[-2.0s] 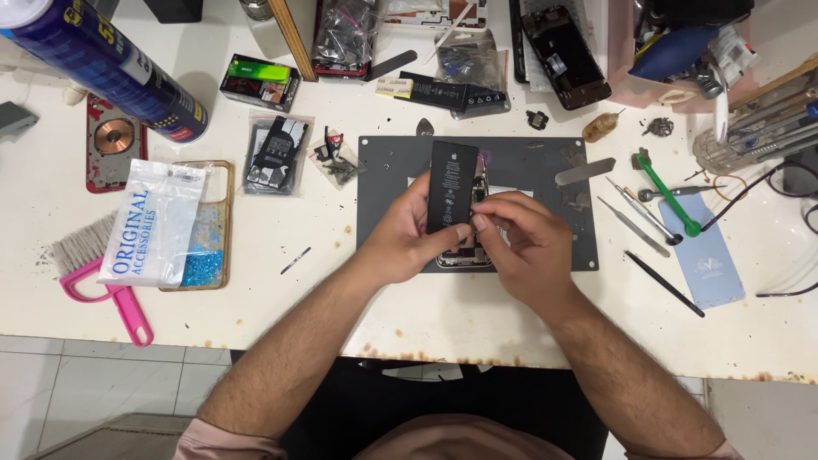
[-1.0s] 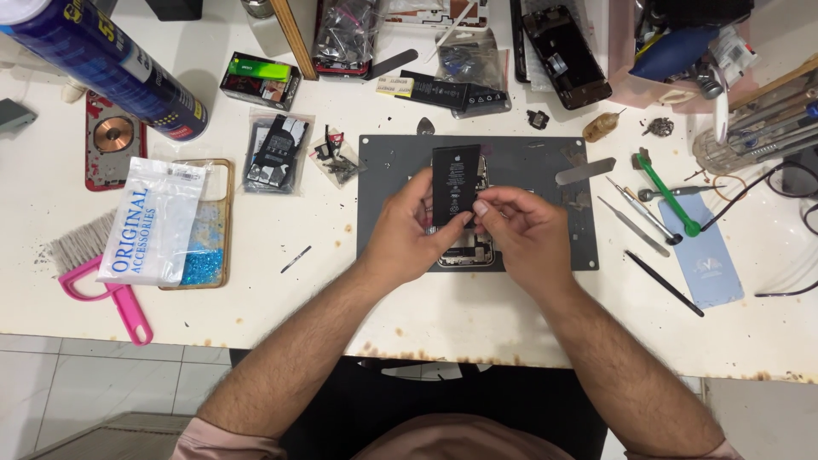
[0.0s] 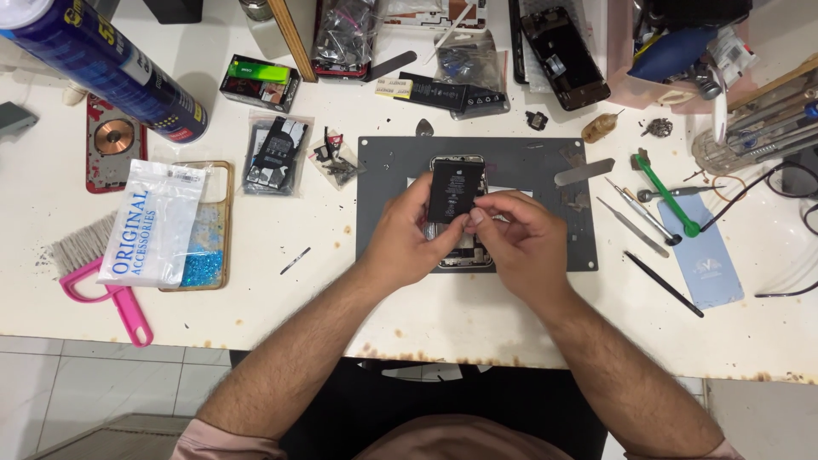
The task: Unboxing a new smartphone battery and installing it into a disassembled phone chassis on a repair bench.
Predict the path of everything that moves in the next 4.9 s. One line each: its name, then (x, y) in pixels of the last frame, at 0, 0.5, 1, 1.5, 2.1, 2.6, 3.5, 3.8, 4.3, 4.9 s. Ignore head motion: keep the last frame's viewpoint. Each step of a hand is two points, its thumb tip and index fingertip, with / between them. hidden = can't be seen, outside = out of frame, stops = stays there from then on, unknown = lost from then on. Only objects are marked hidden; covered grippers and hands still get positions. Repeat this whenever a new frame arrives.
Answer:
right hand: (474, 215)/(474, 201) (475, 213)/(472, 201) (471, 219)/(473, 204) (469, 222)/(470, 206) (470, 217)/(472, 201) (472, 214)/(471, 204) (480, 215)/(475, 198) (502, 187)/(503, 161) (489, 217)/(488, 193) (483, 225)/(488, 198)

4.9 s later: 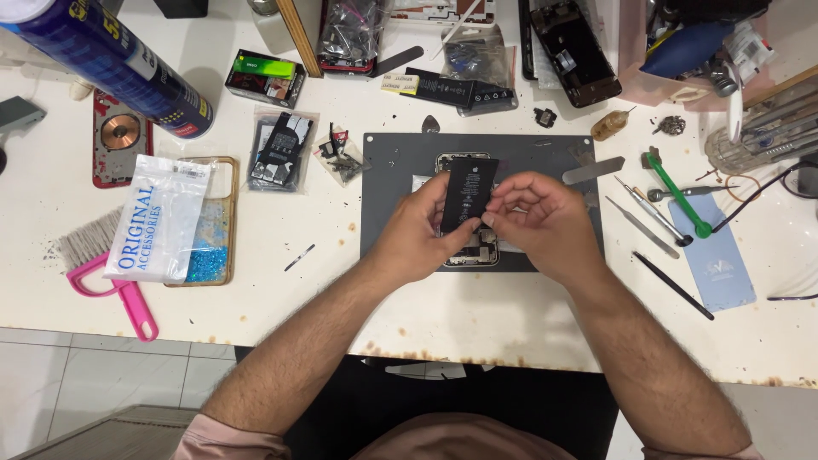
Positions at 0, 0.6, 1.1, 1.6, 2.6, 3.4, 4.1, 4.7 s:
black smartphone battery: (468, 195) (466, 195) (465, 194) (464, 194) (457, 188) (459, 193) (449, 189) (457, 194)
left hand: (477, 226)/(477, 187) (475, 223)/(474, 185) (472, 218)/(473, 183) (473, 218)/(473, 183) (473, 215)/(471, 176) (472, 230)/(475, 193) (465, 216)/(467, 179) (464, 207)/(473, 186)
right hand: (489, 224)/(495, 196) (488, 219)/(498, 197) (487, 215)/(501, 201) (485, 214)/(500, 203) (482, 212)/(483, 198) (480, 214)/(478, 210) (481, 216)/(477, 203) (481, 222)/(478, 197)

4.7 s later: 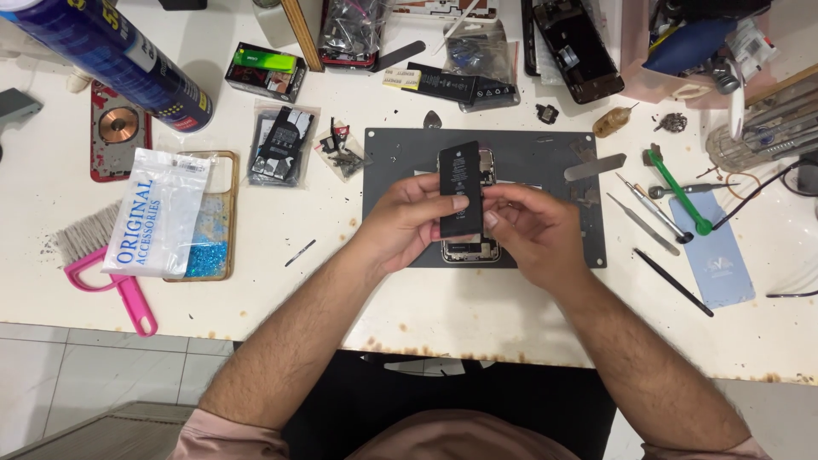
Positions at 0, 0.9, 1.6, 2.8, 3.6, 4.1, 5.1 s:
black smartphone battery: (460, 190) (472, 204) (470, 201) (464, 205) stops
left hand: (468, 202)/(476, 182) (468, 207)/(477, 182) (452, 250)/(456, 153) (450, 246)/(450, 162) (453, 241)/(450, 166) (452, 240)/(451, 172) (439, 231)/(454, 167)
right hand: (485, 218)/(481, 193) (497, 188)/(495, 166) (487, 180)/(486, 150) (480, 181)/(477, 157) (493, 179)/(477, 163) (481, 182)/(474, 163) (480, 187)/(472, 164)

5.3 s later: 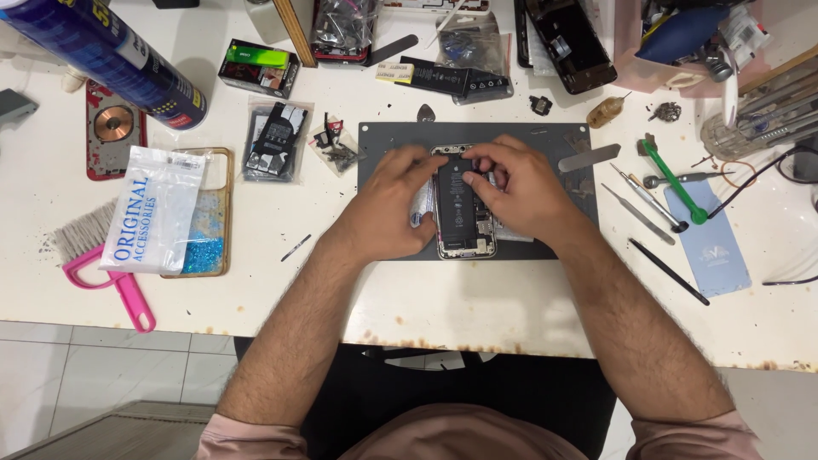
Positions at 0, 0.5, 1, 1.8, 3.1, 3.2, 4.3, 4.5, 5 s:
left hand: (427, 216)/(445, 159) (435, 223)/(435, 207) (440, 219)/(439, 210) (441, 220)/(439, 207) (434, 222)/(435, 192) (434, 222)/(436, 192) (438, 223)/(448, 201) (439, 223)/(450, 200) (456, 227)/(451, 176)
right hand: (471, 179)/(466, 157) (481, 170)/(476, 156) (477, 166)/(473, 155) (479, 165)/(476, 155) (471, 171)/(463, 162) (470, 172)/(463, 163) (485, 223)/(478, 215) stops

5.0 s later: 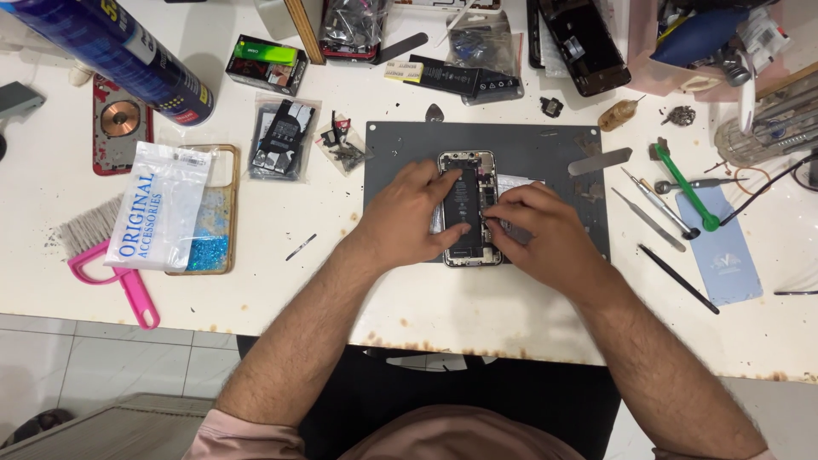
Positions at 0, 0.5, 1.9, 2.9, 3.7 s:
right hand: (490, 221)/(485, 212) (491, 226)/(484, 215) (492, 226)/(484, 217) (494, 228)/(490, 205) (491, 205)/(483, 172)

